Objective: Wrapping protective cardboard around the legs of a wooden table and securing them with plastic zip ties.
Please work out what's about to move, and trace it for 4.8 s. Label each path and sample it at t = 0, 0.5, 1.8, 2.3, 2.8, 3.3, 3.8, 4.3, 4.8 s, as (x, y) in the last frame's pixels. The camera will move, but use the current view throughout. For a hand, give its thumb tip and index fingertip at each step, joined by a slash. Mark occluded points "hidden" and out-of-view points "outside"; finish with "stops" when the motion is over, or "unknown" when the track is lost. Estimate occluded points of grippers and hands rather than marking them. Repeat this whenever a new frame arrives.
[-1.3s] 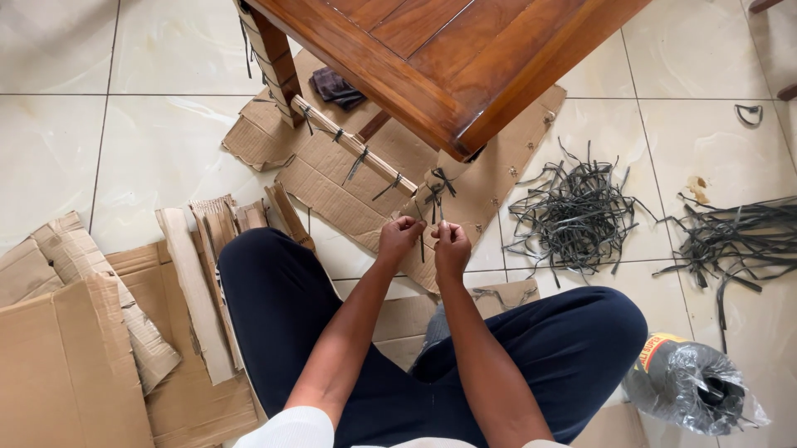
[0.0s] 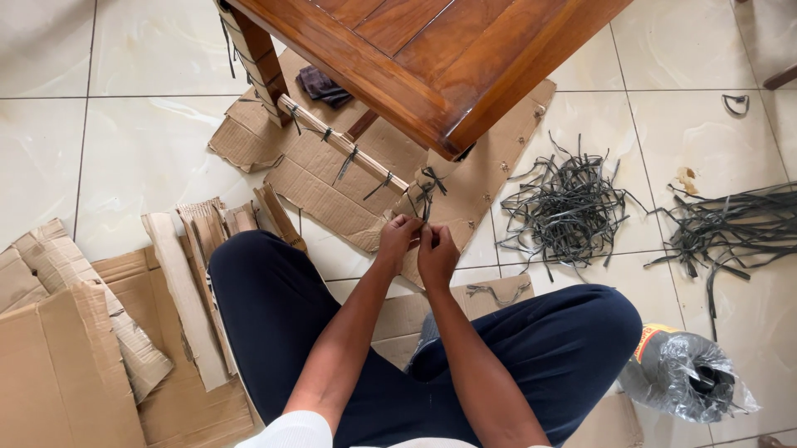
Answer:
left hand: (418, 220)/(419, 224) (420, 221)/(422, 224) (425, 227)/(428, 229) (429, 234)/(431, 232) (420, 219)/(423, 224) (412, 210)/(415, 214) (413, 210)/(413, 211) (411, 217)/(413, 205) (411, 221)/(409, 218)
right hand: (428, 225)/(428, 230) (425, 229)/(425, 233) (421, 216)/(422, 210) (428, 215)/(429, 212) (430, 218)/(426, 213) (422, 215)/(422, 213) (420, 212)/(424, 207) (420, 215)/(419, 212) (419, 217)/(419, 211)

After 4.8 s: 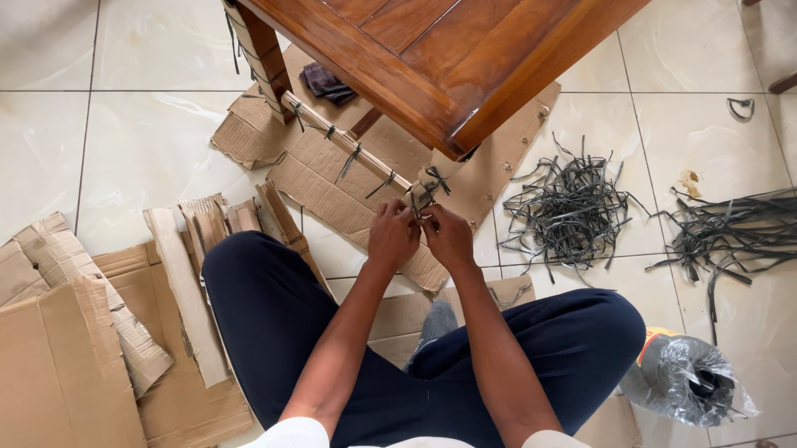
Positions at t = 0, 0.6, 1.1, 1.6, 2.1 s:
left hand: (414, 225)/(412, 221) (408, 213)/(403, 214) (400, 205)/(394, 211) (395, 201)/(390, 205) (411, 230)/(406, 227)
right hand: (422, 220)/(422, 214) (430, 214)/(435, 214) (443, 209)/(448, 211) (444, 211)/(448, 208) (422, 223)/(418, 213)

